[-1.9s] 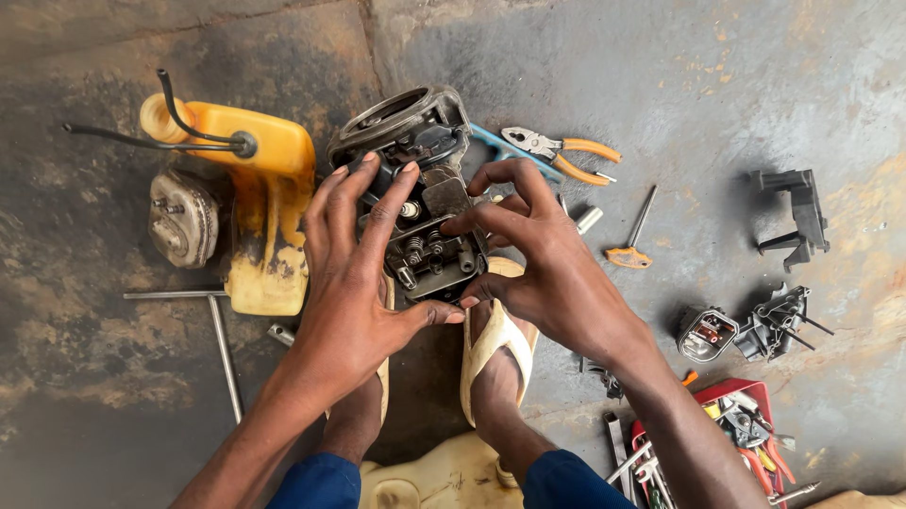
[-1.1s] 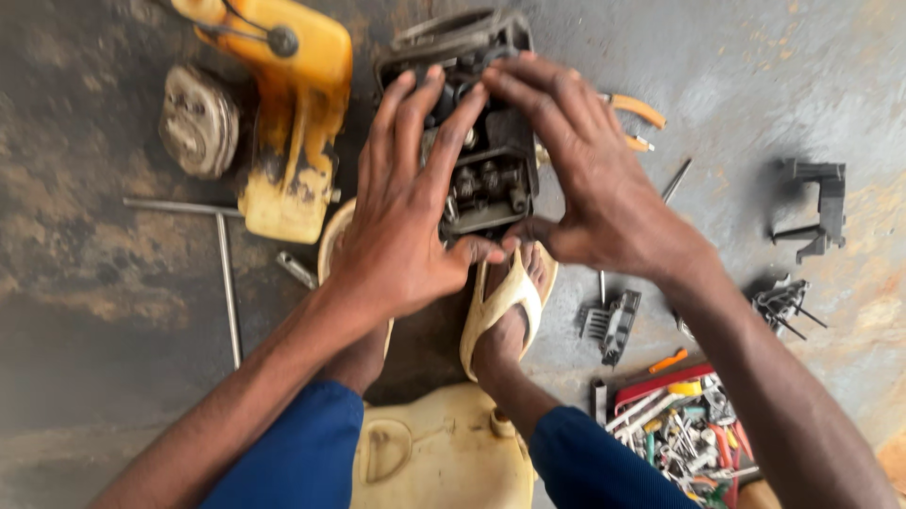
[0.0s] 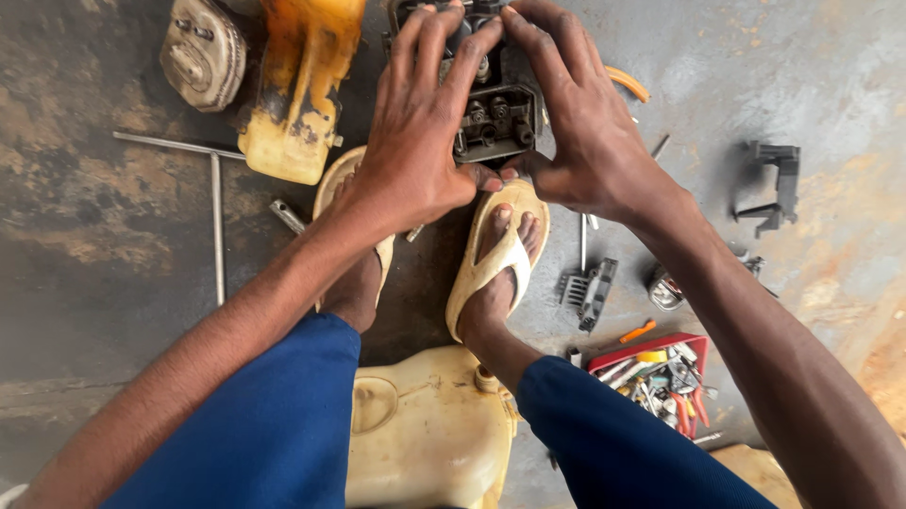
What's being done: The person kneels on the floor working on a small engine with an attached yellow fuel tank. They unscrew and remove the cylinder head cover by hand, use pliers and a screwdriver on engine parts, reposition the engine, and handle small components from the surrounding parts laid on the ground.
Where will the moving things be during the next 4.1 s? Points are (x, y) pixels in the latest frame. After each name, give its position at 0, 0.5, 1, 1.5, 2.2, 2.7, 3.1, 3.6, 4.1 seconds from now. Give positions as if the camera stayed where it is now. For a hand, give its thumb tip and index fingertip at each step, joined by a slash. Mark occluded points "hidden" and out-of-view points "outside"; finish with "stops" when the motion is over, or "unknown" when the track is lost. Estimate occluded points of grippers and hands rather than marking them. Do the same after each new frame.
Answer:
small grey metal engine block: (474, 59) (458, 68) (464, 77) (445, 80) (476, 77) (505, 74) stops
left hand: (499, 187)/(490, 28) (485, 189)/(463, 32) (478, 202)/(463, 158) (439, 217)/(447, 188) (482, 222)/(493, 188) (513, 221)/(519, 187) (523, 190)/(508, 140) (513, 191)/(515, 86) (519, 188)/(512, 89)
right hand: (517, 164)/(511, 22) (479, 180)/(471, 21) (504, 178)/(482, 29) (484, 186)/(455, 36) (521, 191)/(503, 35) (566, 186)/(553, 37) (561, 180)/(546, 31) (529, 202)/(543, 32) (538, 199)/(542, 30)

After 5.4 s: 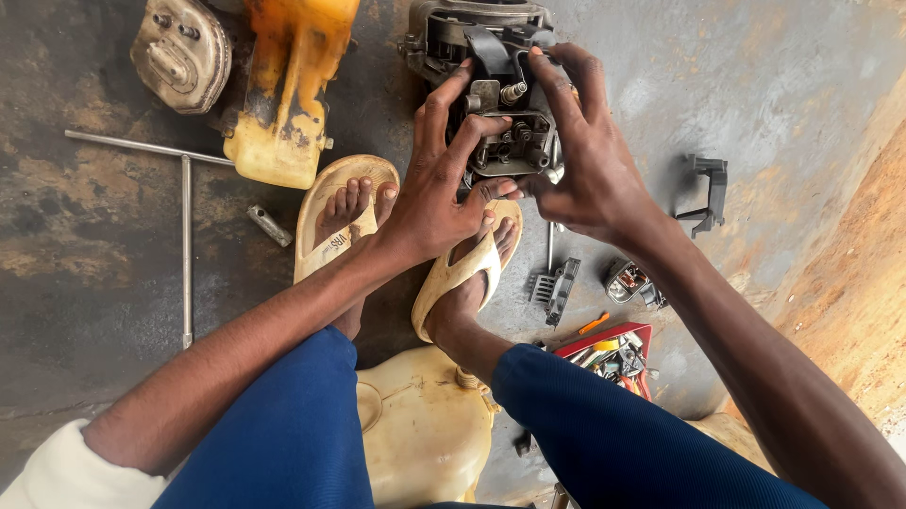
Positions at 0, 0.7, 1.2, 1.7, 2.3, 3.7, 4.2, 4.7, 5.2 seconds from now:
small grey metal engine block: (488, 82) (478, 80) (487, 84) (492, 84) (488, 86) (495, 101) (492, 95) (505, 90) (481, 87)
left hand: (506, 179)/(507, 124) (497, 192)/(486, 156) (505, 196)/(503, 169) (507, 199)/(501, 180) (490, 233)/(502, 214) (447, 170)/(519, 57) (471, 185)/(512, 104) (461, 190)/(508, 112) (467, 194)/(515, 126)
right hand: (532, 184)/(533, 50) (524, 175)/(526, 46) (532, 179)/(542, 50) (541, 177)/(543, 51) (537, 176)/(541, 54) (465, 181)/(531, 49) unknown

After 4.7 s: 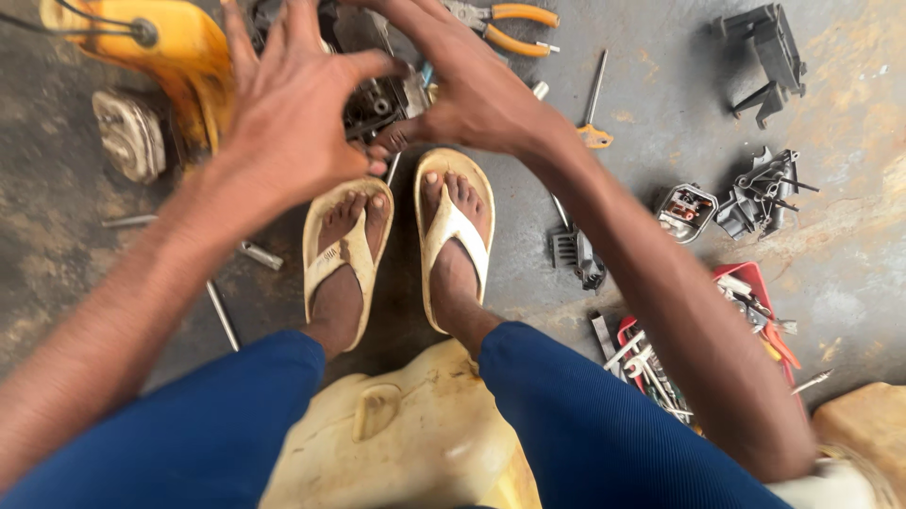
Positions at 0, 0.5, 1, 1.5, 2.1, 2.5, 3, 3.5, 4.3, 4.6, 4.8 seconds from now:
small grey metal engine block: (357, 49) (356, 58) (359, 58) (359, 63) (358, 57) (365, 64) (368, 74) (369, 67) (367, 65) (345, 58) (344, 55)
left hand: (382, 169)/(394, 71) (397, 171)/(410, 82) (401, 158)/(418, 84) (396, 123)/(418, 93) (413, 116)/(418, 95) (433, 122)/(423, 97) (417, 120)/(426, 90) (422, 148)/(433, 94) (377, 152)/(419, 44) (350, 145)/(379, 23) (401, 193)/(370, 55)
right hand: (377, 155)/outside (409, 183)/(400, 175) (417, 188)/(409, 176) (427, 196)/(419, 183) (411, 197)/(410, 170) (424, 202)/(421, 173) (424, 200)/(421, 178) (445, 189)/(424, 186) (412, 181)/(444, 115) (406, 181)/(365, 41) (394, 178)/(335, 16)

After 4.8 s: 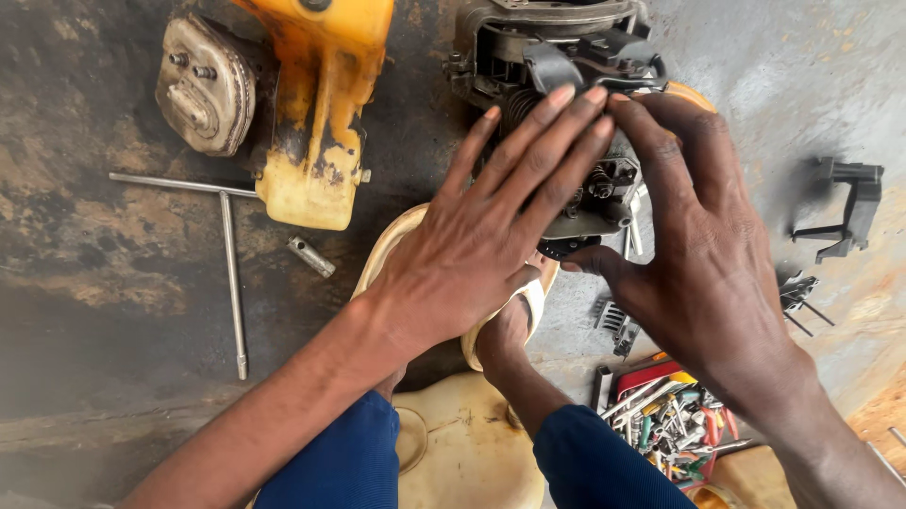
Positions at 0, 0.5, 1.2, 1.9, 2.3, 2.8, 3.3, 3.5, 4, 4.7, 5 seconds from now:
small grey metal engine block: (563, 113) (558, 115) (563, 120) (557, 121) (559, 119) (557, 124) (558, 125) (556, 128) stops
left hand: (540, 262)/(600, 129) (568, 240)/(561, 220) (537, 278)/(546, 256) (530, 282)/(545, 259) (540, 265)/(553, 240) (532, 273)/(541, 246) (530, 271)/(549, 245) (534, 271)/(549, 250) (531, 274)/(548, 252) (525, 274)/(545, 254) (521, 272)/(542, 252)
right hand: (567, 264)/(614, 92) (591, 251)/(605, 92) (611, 255)/(567, 125) (616, 255)/(568, 123) (599, 246)/(583, 126) (564, 251)/(575, 117) (557, 258)/(566, 124) (573, 258)/(564, 128) (588, 275)/(570, 177) (592, 269)/(593, 253) (602, 274)/(591, 250)

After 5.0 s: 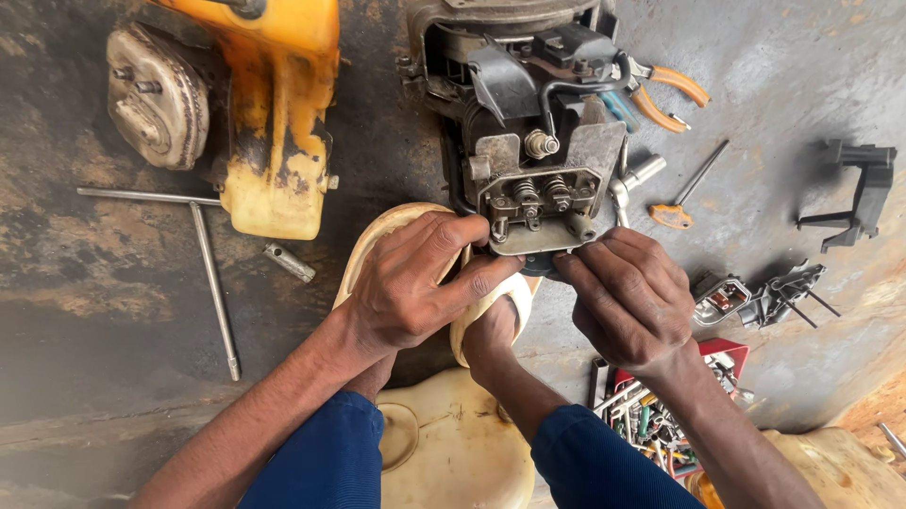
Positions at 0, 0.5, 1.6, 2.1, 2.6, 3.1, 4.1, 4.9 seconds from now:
small grey metal engine block: (521, 124) (519, 126) (528, 130) (527, 100) (530, 81) (513, 165) (482, 166) (485, 158)
left hand: (495, 277)/(513, 257) (497, 280)/(516, 258) (539, 234)/(577, 101) (571, 243)/(637, 16) (568, 199)/outside (521, 245)/(424, 64) (345, 128)/(400, 115) (393, 70)/(391, 94)
right hand: (583, 274)/(567, 252) (580, 263)/(562, 250) (529, 260)/(581, 173) (553, 251)/(600, 145) (510, 171)/(586, 78) (562, 260)/(603, 143) (515, 131)/(547, 106) (523, 114)/(554, 107)

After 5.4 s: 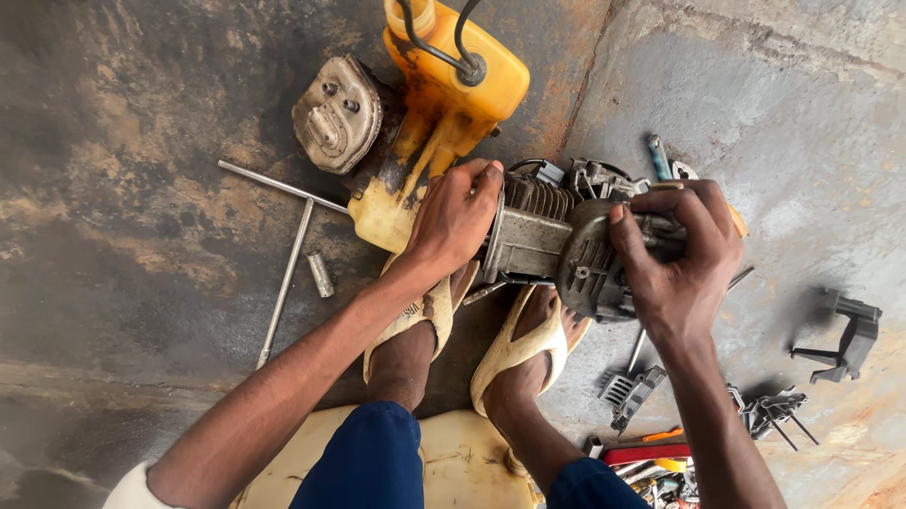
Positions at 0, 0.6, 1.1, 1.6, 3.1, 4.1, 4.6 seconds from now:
small grey metal engine block: (573, 240) (588, 235) (585, 235) (587, 235) (569, 233) (558, 245) (550, 231)
left hand: (498, 163)/(490, 194) (502, 168)/(507, 182) (498, 177)/(509, 176) (505, 182)/(507, 172) (474, 215)/(494, 196) (454, 227)/(477, 204) (458, 221)/(469, 209)
right hand: (616, 212)/(642, 215) (634, 195)/(649, 191) (630, 196)/(647, 193) (636, 193)/(653, 193) (614, 201)/(627, 192) (599, 210)/(617, 195) (594, 195)/(615, 182)

